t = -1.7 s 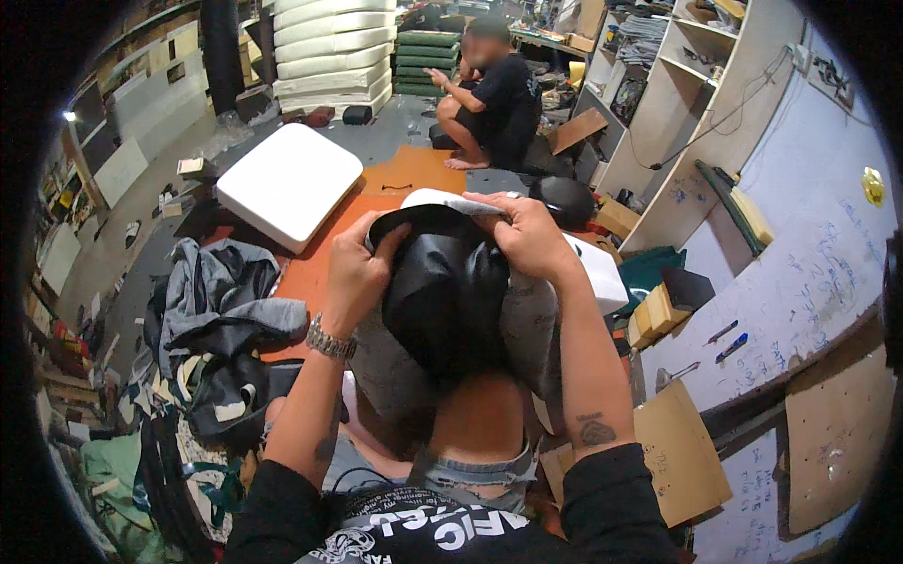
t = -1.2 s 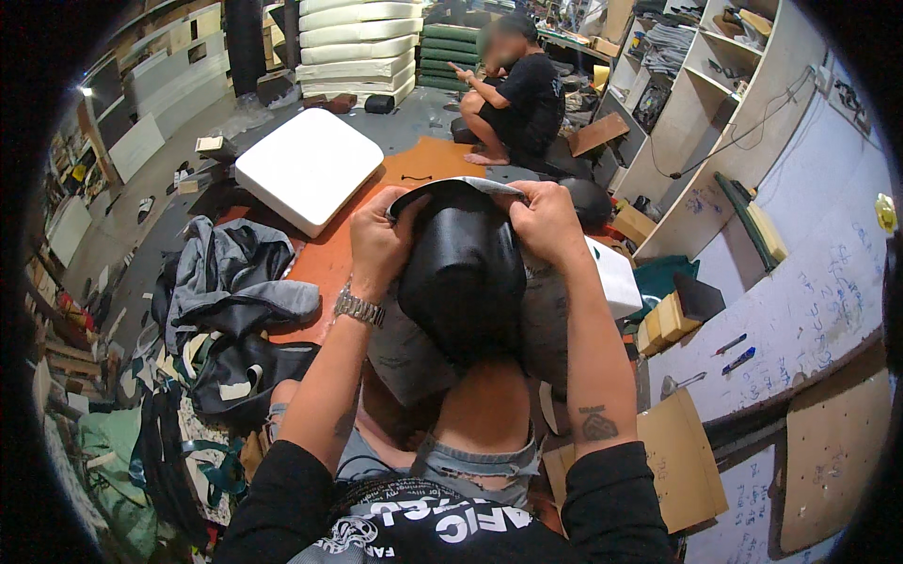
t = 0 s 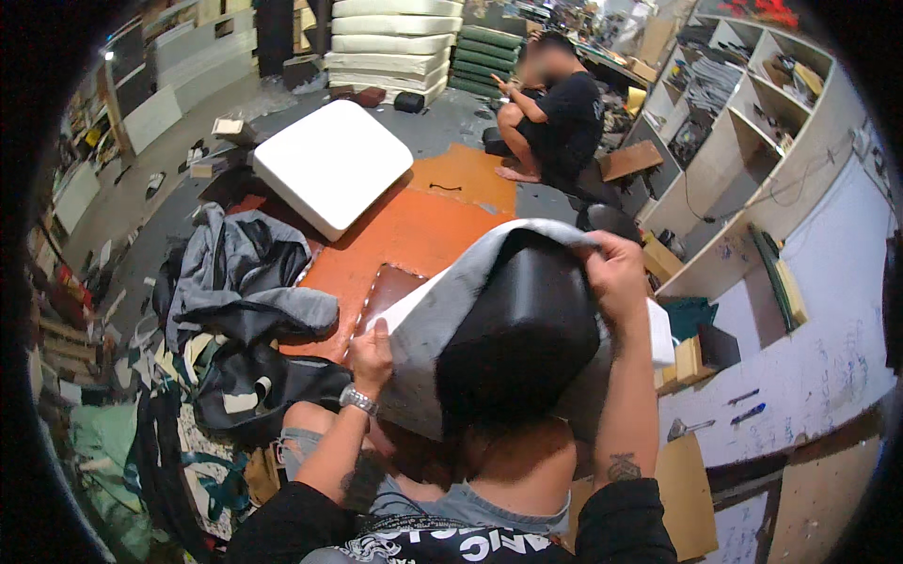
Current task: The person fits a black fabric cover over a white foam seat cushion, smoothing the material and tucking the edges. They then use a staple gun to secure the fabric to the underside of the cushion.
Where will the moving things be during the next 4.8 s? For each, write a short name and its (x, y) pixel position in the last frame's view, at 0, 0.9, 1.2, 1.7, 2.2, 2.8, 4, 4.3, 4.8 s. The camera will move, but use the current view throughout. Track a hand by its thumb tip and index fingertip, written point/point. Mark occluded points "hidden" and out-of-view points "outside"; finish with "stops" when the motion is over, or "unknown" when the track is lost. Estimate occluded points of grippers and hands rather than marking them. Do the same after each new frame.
black leather cover with grey backing: (508, 331) (512, 376) (557, 404) (468, 540) (475, 543) (489, 544) (475, 553) (483, 545) (480, 541)
white foam seat cushion with wooden base: (494, 338) (517, 388) (539, 417) (484, 454) (477, 450) (483, 448) (503, 450) (517, 447) (533, 465)
left hand: (379, 321)/(389, 340) (506, 279)/(504, 297) (567, 324)/(551, 334) (438, 540)/(418, 532) outside/(453, 537) outside/(476, 536) outside/(458, 540) (465, 553)/(452, 535) (445, 537)/(429, 516)
right hand: (576, 250)/(565, 242) (559, 315)/(557, 307) (599, 331)/(587, 338) (494, 515)/(496, 514) (511, 520)/(509, 514) (515, 525)/(525, 529) (465, 523)/(490, 527) (477, 500)/(497, 491) (542, 499)/(557, 520)

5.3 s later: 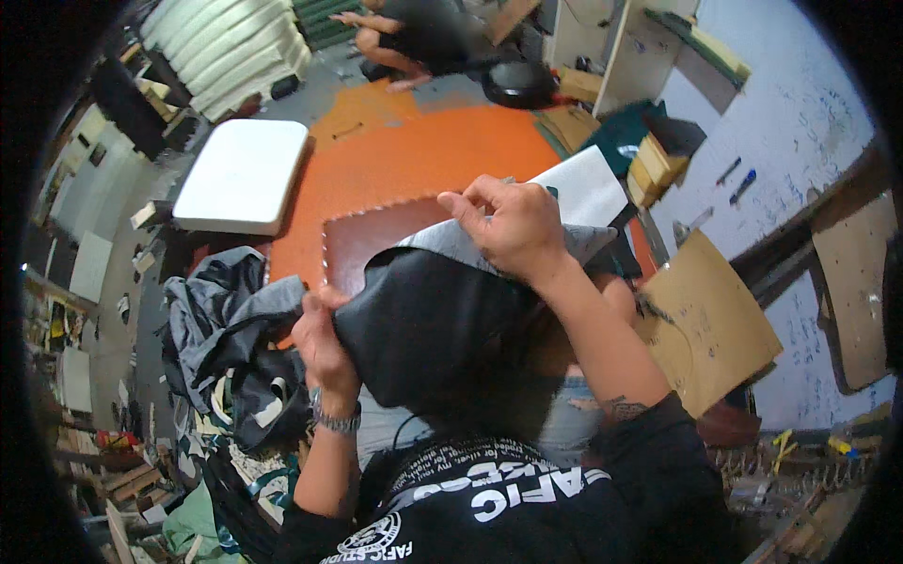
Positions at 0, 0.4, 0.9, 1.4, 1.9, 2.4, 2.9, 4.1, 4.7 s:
black leather cover with grey backing: (437, 324) (399, 229) (388, 209) (397, 360) (435, 415) (433, 415) (436, 416) (370, 238) (369, 235)
white foam seat cushion with wooden base: (473, 275) (438, 186) (415, 179) (392, 285) (408, 316) (375, 298) (376, 301) (402, 162) (399, 150)
yellow pneumatic staple gun: hidden hidden hidden hidden (573, 95) (404, 340) (404, 351) (598, 377) hidden
left hand: (312, 300)/(347, 308) (271, 181)/(309, 206) (261, 138)/(286, 156) (325, 354)/(363, 358) (388, 427)/(413, 417) (401, 431)/(416, 424) (408, 435)/(416, 428) (236, 190)/(238, 201) (230, 157)/(240, 132)
right hand: (448, 198)/(471, 204) (618, 267)/(623, 268) (563, 379)/(575, 370) (644, 359)/(654, 353) (589, 82)/(576, 33) (411, 354)/(380, 316) (417, 355)/(380, 338) (595, 387)/(609, 364) (519, 248)/(514, 249)

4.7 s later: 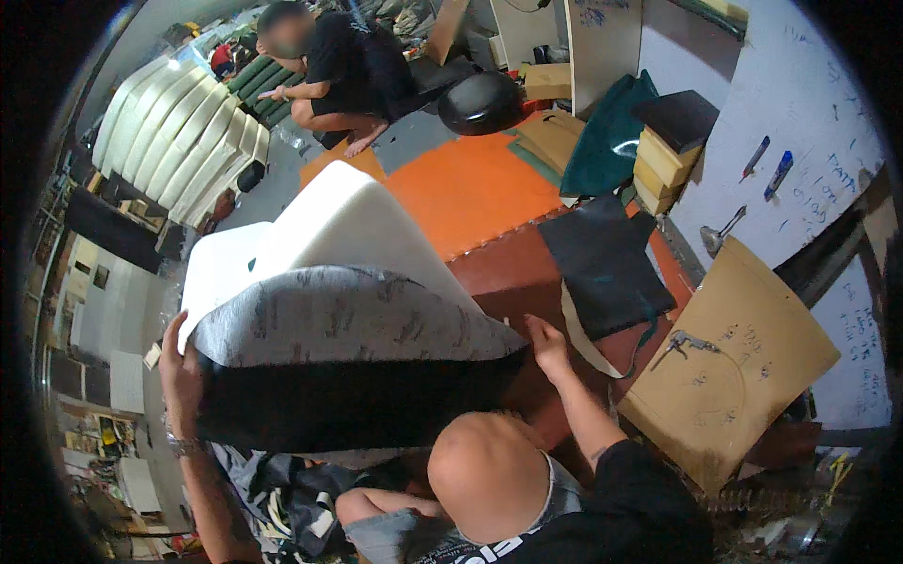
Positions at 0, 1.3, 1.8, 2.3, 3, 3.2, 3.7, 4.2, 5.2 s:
black leather cover with grey backing: (353, 369) (353, 385) (358, 400) (351, 377) (374, 352) (363, 347) (316, 414) (307, 422) (283, 424)
white foam seat cushion with wooden base: (353, 261) (301, 264) (293, 277) (304, 265) (345, 282) (353, 287) (304, 343) (299, 339) (260, 362)
left hand: (183, 345)/(182, 314) (376, 250)/(389, 211) (413, 216)/(410, 200) (395, 222)/(396, 193) (370, 214)/(371, 200) (281, 235)/(284, 219) (140, 386)/(141, 366) (137, 386)/(138, 364) (123, 441)/(120, 421)
right hand: (528, 320)/(524, 316) (401, 243)/(396, 222) (432, 202)/(435, 202) (417, 216)/(420, 204) (436, 200)/(428, 196) (504, 269)/(501, 267) (436, 351)/(429, 340) (441, 380)/(438, 363) (391, 337)/(385, 330)

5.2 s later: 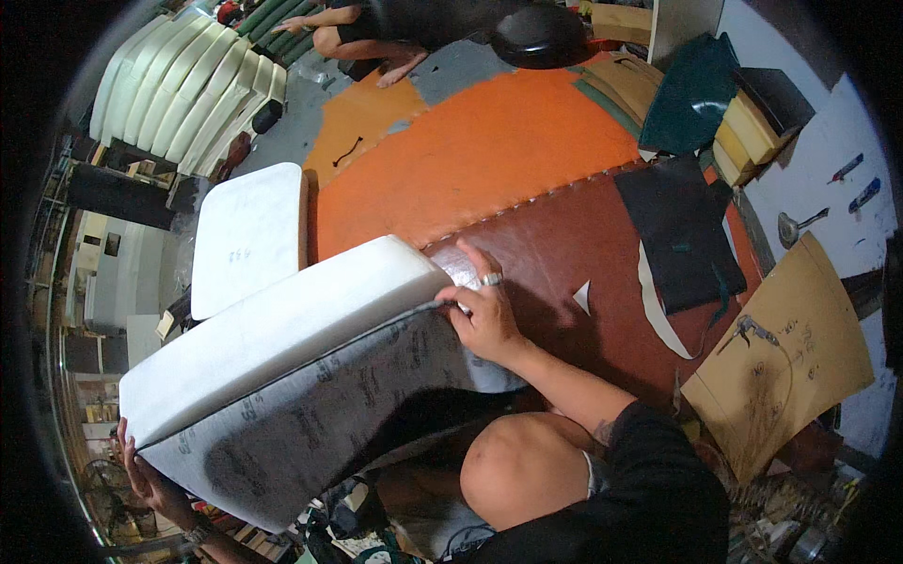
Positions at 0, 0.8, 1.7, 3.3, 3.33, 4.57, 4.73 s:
black leather cover with grey backing: (325, 423) (318, 419) (366, 386) (475, 424) (476, 425) (464, 443) (383, 438)
white foam seat cushion with wooden base: (289, 345) (261, 354) (348, 284) (438, 236) (442, 235) (409, 269) (391, 272)
left hand: (136, 458)/(129, 434) (151, 466)/(144, 446) (480, 350)/(486, 318) (541, 282)/(525, 243) (538, 286)/(522, 250) (576, 212)/(552, 206) (576, 189)/(553, 180)
right hand: (455, 302)/(448, 295) (440, 271)/(429, 252) (587, 293)/(574, 288) (565, 251)/(575, 225) (565, 254)/(575, 230) (586, 205)/(573, 199) (583, 187)/(572, 169)

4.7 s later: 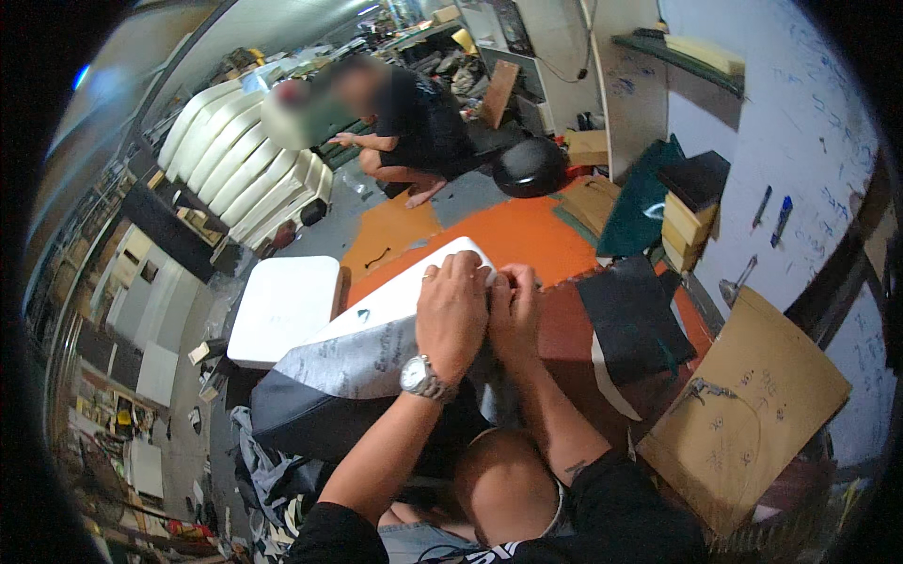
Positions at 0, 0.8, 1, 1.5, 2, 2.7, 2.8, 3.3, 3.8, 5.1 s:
black leather cover with grey backing: (374, 402) (399, 405) (434, 396) (438, 394) (440, 379) (449, 370) (458, 371) (453, 363) (446, 367) (414, 376)
white foam seat cushion with wooden base: (395, 310) (412, 315) (430, 307) (430, 294) (449, 334) (453, 345) (462, 346) (451, 358) (442, 368) (422, 371)
left hand: (481, 273)/(473, 270) (338, 288)/(333, 278) (413, 358)/(416, 308) (417, 359)/(451, 303) (433, 297)/(452, 280) (462, 299)/(464, 283) (470, 294)/(469, 277) (454, 247)/(443, 250) (448, 246)/(435, 257) (380, 328)/(363, 308)
right hand: (492, 274)/(495, 267) (487, 273)/(472, 273) (476, 277)/(469, 272) (457, 273)/(455, 269) (484, 290)/(504, 286) (524, 293)/(518, 281) (520, 279)/(511, 269) (487, 254)/(474, 252) (467, 250)/(461, 260) (522, 261)/(537, 262)

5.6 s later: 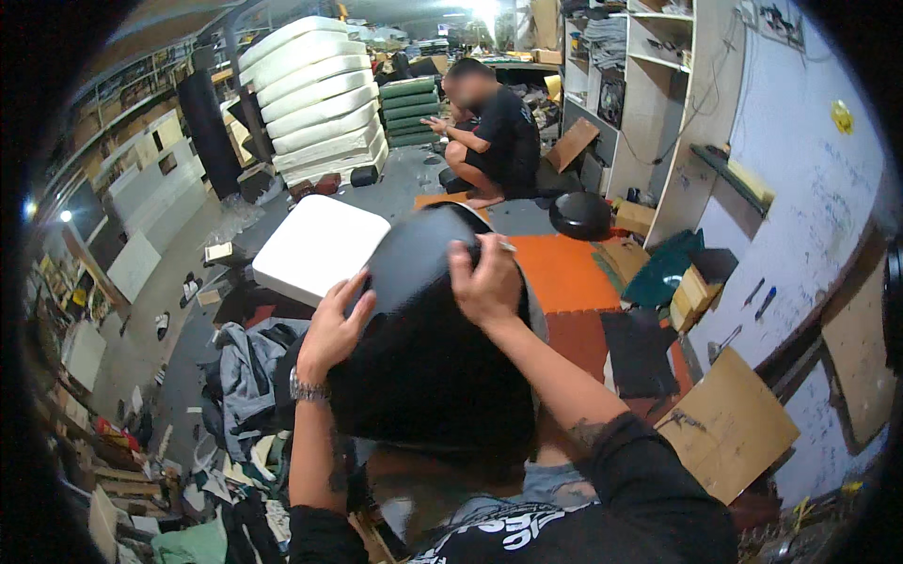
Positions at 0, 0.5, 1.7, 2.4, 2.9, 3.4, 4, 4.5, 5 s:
black leather cover with grey backing: (435, 345) (397, 338) (334, 356) (345, 356) (463, 363) (473, 388) (479, 394) (488, 390) (494, 391)
white foam seat cushion with wooden base: (435, 345) (412, 328) (324, 359) (346, 346) (460, 367) (478, 391) (478, 391) (479, 396) (487, 397)
left hand: (373, 292)/(368, 272) (312, 209)/(330, 221) (186, 249)/(189, 264) (192, 272)/(200, 278) (316, 389)/(335, 388) (358, 348)/(357, 347) (525, 331)/(527, 322) (537, 325)/(536, 320) (543, 320)/(535, 316)
right hand: (456, 246)/(478, 241) (516, 328)/(515, 332) (428, 407)/(438, 401) (450, 401)/(445, 404) (559, 312)/(565, 314) (554, 333)/(555, 336) (546, 341)/(549, 338) (546, 331)/(549, 328) (549, 324)/(548, 326)

